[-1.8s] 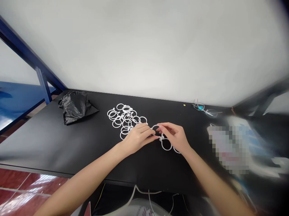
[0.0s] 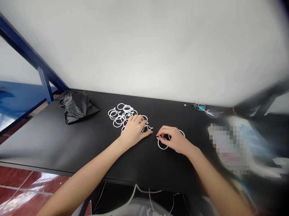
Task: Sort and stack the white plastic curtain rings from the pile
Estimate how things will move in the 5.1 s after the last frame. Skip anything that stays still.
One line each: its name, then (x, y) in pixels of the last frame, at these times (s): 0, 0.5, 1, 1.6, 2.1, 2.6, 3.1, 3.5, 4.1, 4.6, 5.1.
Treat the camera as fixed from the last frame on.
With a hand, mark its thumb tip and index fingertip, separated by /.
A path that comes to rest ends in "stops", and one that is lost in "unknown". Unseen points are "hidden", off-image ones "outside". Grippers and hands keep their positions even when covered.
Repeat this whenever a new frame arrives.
white plastic curtain ring: (163, 143) (154, 133) (156, 127) (150, 130) (149, 131) (142, 138) (142, 138) (142, 138) hidden hidden hidden
white plastic curtain ring: (173, 136) (173, 136) (173, 136) (173, 136) (173, 136) (173, 136) (173, 136) (170, 125) (168, 126) (154, 128) (148, 132)
white plastic curtain ring: (179, 148) (179, 148) (179, 148) (179, 148) (179, 148) (179, 148) (179, 148) (168, 137) (166, 140) stops
left hand: (151, 130)/(147, 123) (161, 140)/(160, 131) (156, 130)/(158, 124) (155, 129)/(157, 127) (156, 128)/(155, 131) (153, 132)/(150, 125) (152, 131)/(150, 125) (152, 129)/(152, 126) (159, 138)/(159, 124) (158, 134)/(148, 134) (158, 134)/(154, 133)
right hand: (159, 137)/(156, 139) (160, 131)/(162, 131) (162, 129)/(163, 128) (158, 131)/(155, 130) (157, 132)/(156, 132) (170, 125)/(170, 125) (172, 132)/(170, 132) (172, 122)/(171, 123) (168, 123)/(168, 124) (161, 131)/(159, 125) (156, 135)/(154, 134)

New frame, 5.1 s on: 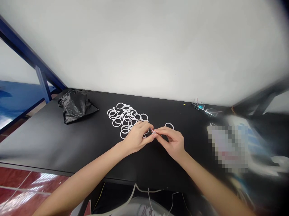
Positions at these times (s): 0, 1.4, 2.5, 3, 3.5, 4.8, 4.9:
white plastic curtain ring: (169, 127) (158, 128) (144, 119) hidden hidden hidden hidden
white plastic curtain ring: (165, 139) (165, 139) (165, 139) (156, 130) (148, 130) (143, 136) (143, 138)
left hand: (157, 133)/(153, 133) (159, 135)/(161, 124) (146, 122)/(147, 114) (153, 128)/(156, 122) (151, 126)/(155, 125) (152, 145)/(153, 134) (152, 147)/(151, 136)
right hand: (155, 135)/(153, 133) (156, 130)/(157, 130) (167, 147)/(164, 134) (156, 135)/(155, 124) (157, 136)/(153, 135) (152, 144)/(149, 141) (152, 145)/(148, 143)

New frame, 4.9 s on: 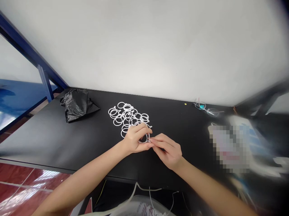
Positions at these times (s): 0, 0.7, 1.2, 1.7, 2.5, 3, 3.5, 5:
pile of white curtain rings: (127, 118) (127, 118) (129, 121) (135, 122) (158, 125) (156, 124) (157, 125) (159, 122)
stack of white curtain rings: hidden hidden hidden hidden hidden hidden (152, 124) (149, 132)
small bunch of white curtain rings: hidden hidden hidden hidden hidden hidden (160, 127) (168, 144)
left hand: (153, 146)/(152, 135) (148, 126)/(141, 120) (126, 119)/(123, 103) (138, 127)/(138, 111) (158, 130)/(156, 117) (151, 125)/(155, 120) (153, 123)/(155, 120) (158, 127)/(158, 123)
right hand: (153, 143)/(150, 141) (159, 134)/(158, 127) (135, 142)/(142, 115) (134, 132)/(137, 115) (160, 130)/(159, 120) (161, 126)/(161, 125) (160, 125)/(159, 124) (159, 133)/(155, 128)

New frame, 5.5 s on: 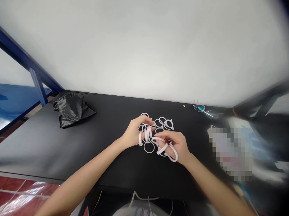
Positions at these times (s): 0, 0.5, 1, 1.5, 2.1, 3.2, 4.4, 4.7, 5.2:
stack of white curtain rings: (145, 134) (147, 141) (148, 137) (146, 138) (145, 138) (153, 141) (151, 139) (152, 140) (153, 144)
small bunch of white curtain rings: (166, 149) (163, 141) hidden hidden hidden hidden hidden hidden hidden
left hand: (155, 128)/(152, 126) (159, 140)/(156, 133) (154, 133)/(153, 131) (158, 133)/(154, 128) (158, 134)/(150, 131) (160, 143)/(160, 140) (161, 140)/(161, 136) (159, 144)/(161, 138) (160, 146)/(165, 136)
right hand: (158, 139)/(155, 138) (159, 137)/(158, 133) (161, 131)/(161, 129) (161, 130)/(159, 129) (162, 129)/(159, 130) (149, 153)/(153, 132) (149, 154)/(149, 143) (149, 150)/(149, 146) (153, 146)/(149, 152)

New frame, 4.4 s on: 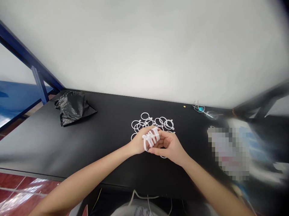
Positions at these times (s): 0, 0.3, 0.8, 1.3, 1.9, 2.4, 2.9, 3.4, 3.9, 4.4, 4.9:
stack of white curtain rings: (151, 139) (152, 139) (153, 144) (153, 141) (153, 138) (154, 144) (154, 146) (154, 143) (156, 145) (155, 141) (155, 140)
left hand: (161, 140)/(162, 135) (159, 143)/(162, 138) (160, 146)/(166, 136) (152, 143)/(159, 137) (153, 138)/(159, 138) (151, 144)/(167, 132) (154, 143)/(161, 138) (151, 140)/(152, 142) (156, 143)/(156, 145) (155, 141)/(155, 142) (150, 136)/(146, 141)
right hand: (149, 153)/(149, 142) (149, 148)/(150, 145) (154, 145)/(150, 151) (146, 159)/(147, 149) (149, 145)/(148, 148) (151, 142)/(150, 155) (155, 137)/(146, 155) (155, 138)/(146, 153) (157, 145)/(154, 167) (150, 148)/(148, 156) (151, 146)/(151, 156)

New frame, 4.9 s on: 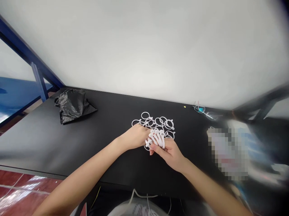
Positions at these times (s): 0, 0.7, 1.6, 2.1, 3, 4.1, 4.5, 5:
stack of white curtain rings: (155, 139) (157, 140) (125, 116) (121, 120) stops
few stacked white curtain rings: hidden hidden hidden hidden (140, 123) (133, 120) (129, 120) (142, 135)
white plastic curtain ring: hidden hidden hidden hidden hidden (147, 113) (152, 114) (153, 132)
left hand: (150, 135)/(146, 140) (159, 141)/(159, 138) (122, 115)/(122, 106) (142, 139)/(145, 127) (140, 127)/(143, 125) (134, 111)/(138, 110) (135, 116)/(136, 112) (148, 138)/(149, 129)
right hand: (151, 145)/(151, 155) (154, 146)/(153, 154) (170, 124)/(166, 125) (160, 130)/(158, 129) (151, 140)/(148, 135) (148, 115)/(150, 114) (151, 117)/(151, 117) (152, 136)/(152, 132)

